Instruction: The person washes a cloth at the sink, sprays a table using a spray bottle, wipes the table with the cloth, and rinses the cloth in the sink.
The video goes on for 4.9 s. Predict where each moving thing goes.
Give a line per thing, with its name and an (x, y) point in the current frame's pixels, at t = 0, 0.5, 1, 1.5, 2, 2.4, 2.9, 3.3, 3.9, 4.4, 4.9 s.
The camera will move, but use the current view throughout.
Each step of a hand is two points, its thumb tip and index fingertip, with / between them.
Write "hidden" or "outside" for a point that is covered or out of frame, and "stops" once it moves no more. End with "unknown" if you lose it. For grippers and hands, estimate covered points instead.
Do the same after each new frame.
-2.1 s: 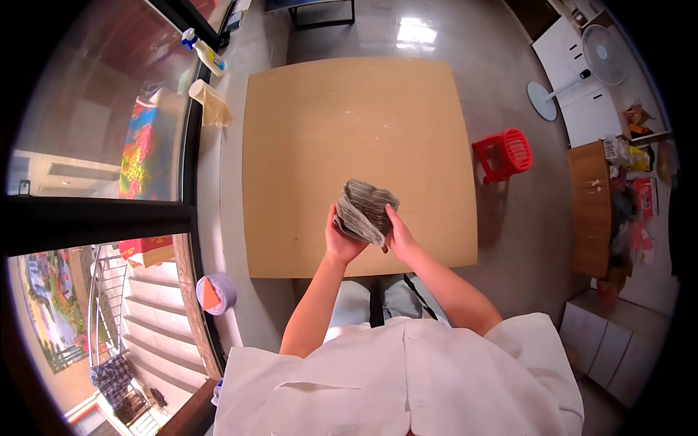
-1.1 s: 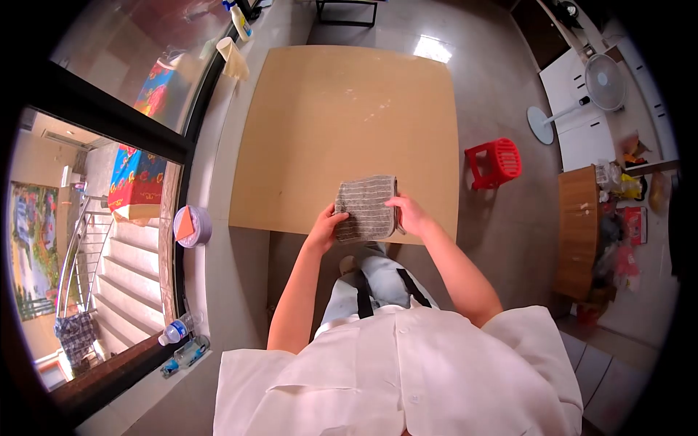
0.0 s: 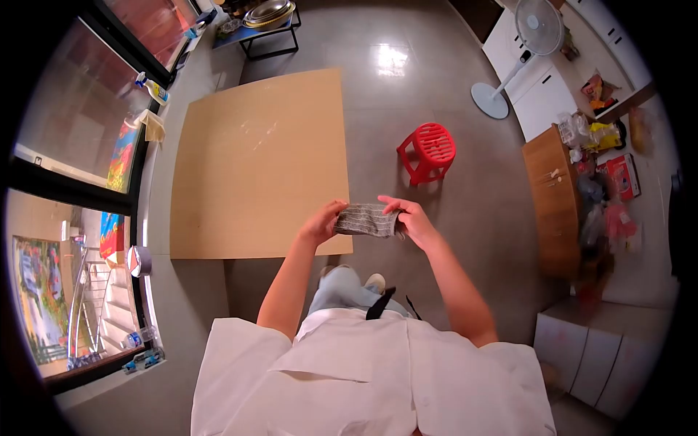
gray striped cloth: (366, 220) (369, 165) (349, 112) (346, 67) (305, 47) (293, 43) (306, 44) (297, 72) (305, 91) (309, 89) (298, 72)
left hand: (343, 205)/(348, 205) (346, 153)/(347, 145) (330, 111)/(337, 115) (329, 63)/(333, 67) (298, 52)/(299, 53) (286, 44)/(287, 47) (303, 49)/(300, 52) (300, 83)/(295, 85) (314, 92)/(316, 97) (316, 90)/(321, 96) (299, 68)/(300, 72)
right hand: (400, 220)/(387, 216) (391, 157)/(382, 156) (361, 83)/(352, 96) (352, 57)/(351, 64) (311, 39)/(307, 43) (298, 33)/(289, 40) (300, 40)/(297, 44) (292, 62)/(290, 66) (302, 81)/(300, 80) (308, 73)/(308, 75) (299, 54)/(289, 62)

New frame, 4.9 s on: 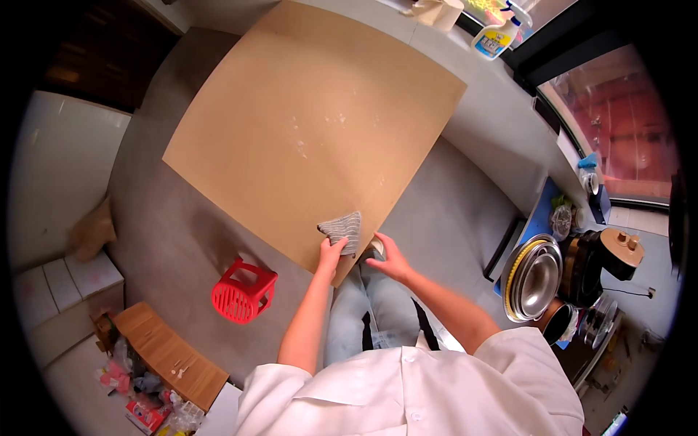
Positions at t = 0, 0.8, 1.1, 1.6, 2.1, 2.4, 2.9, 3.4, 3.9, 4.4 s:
gray striped cloth: (342, 232) (424, 198) (397, 178) (356, 194) (386, 171) (427, 110) (424, 114) (346, 205) (399, 124) (404, 60)
left hand: (346, 238)/(343, 235) (412, 192)/(412, 192) (390, 189)/(377, 183) (369, 217)/(348, 209) (397, 190)/(374, 178) (434, 122)/(420, 110) (432, 131)/(414, 120) (361, 223)/(332, 224) (397, 138)/(385, 124) (414, 78)/(397, 67)
right hand: (371, 257)/(377, 235) (441, 207)/(430, 198) (422, 181)/(404, 171) (384, 201)/(368, 196) (402, 181)/(384, 173) (442, 118)/(429, 107) (432, 126)/(419, 111) (356, 223)/(339, 213) (405, 128)/(400, 114) (397, 72)/(393, 57)

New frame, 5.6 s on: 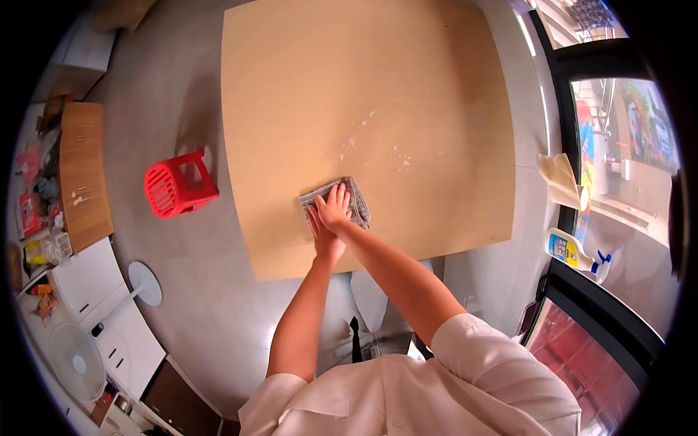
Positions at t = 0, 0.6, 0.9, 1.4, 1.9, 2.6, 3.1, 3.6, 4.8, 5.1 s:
gray striped cloth: (336, 204) (455, 178) (456, 153) (368, 183) (340, 164) (423, 113) (309, 164) (283, 191) (485, 220) (486, 221)
left hand: (349, 221)/(327, 199) (448, 202)/(446, 178) (459, 191)/(448, 169) (376, 209)/(354, 189) (364, 162)/(346, 147) (428, 169)/(409, 144) (315, 211)/(307, 190) (285, 182)/(251, 182) (475, 229)/(476, 208) (473, 223)/(470, 218)
right hand: (314, 196)/(335, 184) (446, 167)/(461, 164) (439, 163)/(445, 140) (349, 189)/(359, 170) (339, 153)/(363, 156) (389, 124)/(398, 107) (283, 196)/(281, 170) (270, 171)/(291, 171) (493, 201)/(488, 207) (470, 209)/(492, 203)

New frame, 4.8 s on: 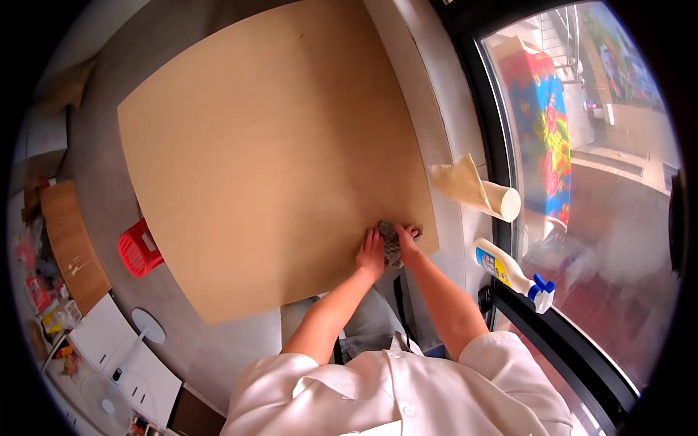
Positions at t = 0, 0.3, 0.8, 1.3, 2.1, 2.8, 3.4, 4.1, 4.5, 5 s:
gray striped cloth: (393, 242) (390, 245) (338, 254) (247, 348) (215, 422) outside outside outside outside outside
left hand: (380, 255)/(378, 233) (368, 255)/(368, 247) (308, 305)/(312, 300) (247, 349)/(253, 335) (221, 426)/(216, 420) outside outside outside outside outside
right hand: (397, 221)/(402, 223) (371, 235)/(403, 220) (323, 262)/(307, 249) (256, 344)/(237, 335) (201, 422)/(193, 418) outside outside outside outside outside

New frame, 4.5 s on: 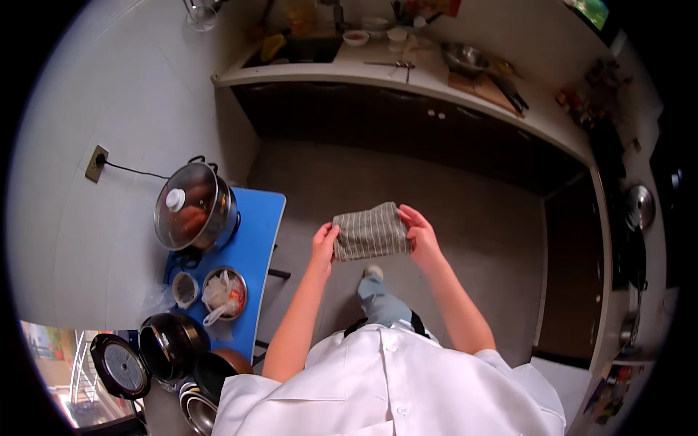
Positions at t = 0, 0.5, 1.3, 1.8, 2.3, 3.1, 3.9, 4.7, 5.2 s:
gray striped cloth: (371, 232) (314, 121) (315, 43) (318, 37) (320, 38) (327, 44) (326, 42) (323, 55) (319, 53)
left hand: (336, 231)/(338, 228) (296, 127)/(297, 125) (311, 46)/(311, 45) (315, 39)/(314, 36) (317, 36)/(317, 39) (318, 46)/(318, 47) (324, 40)/(325, 49) (318, 56)/(320, 55) (312, 62)/(314, 58)
right hand: (407, 241)/(398, 212) (336, 114)/(328, 100) (330, 30)/(329, 30) (355, 28)/(353, 35) (352, 37)/(351, 41) (339, 38)/(338, 40) (324, 39)/(326, 44) stops

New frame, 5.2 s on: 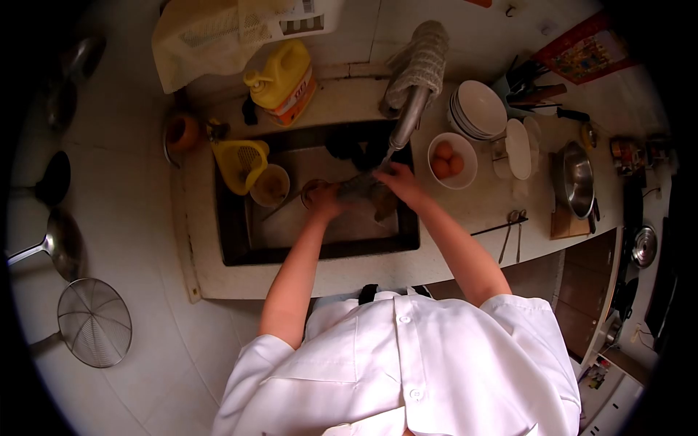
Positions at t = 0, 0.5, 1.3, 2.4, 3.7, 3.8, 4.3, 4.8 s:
gray striped cloth: (358, 187) (378, 188) (372, 182) (368, 185) (368, 183) (369, 182) (377, 191) (373, 183)
left hand: (343, 199)/(338, 180) (374, 189)/(367, 161) (360, 168)/(359, 162) (360, 171)/(372, 176) (364, 187)/(358, 168) (367, 184)/(357, 167) (374, 184)/(370, 183) (354, 190)/(352, 181)
right hand: (379, 172)/(383, 172) (376, 173)/(375, 162) (379, 165)/(370, 166) (366, 175)/(364, 177) (376, 171)/(373, 170) (377, 173)/(373, 169) (382, 171)/(378, 165) (409, 163)/(401, 163)

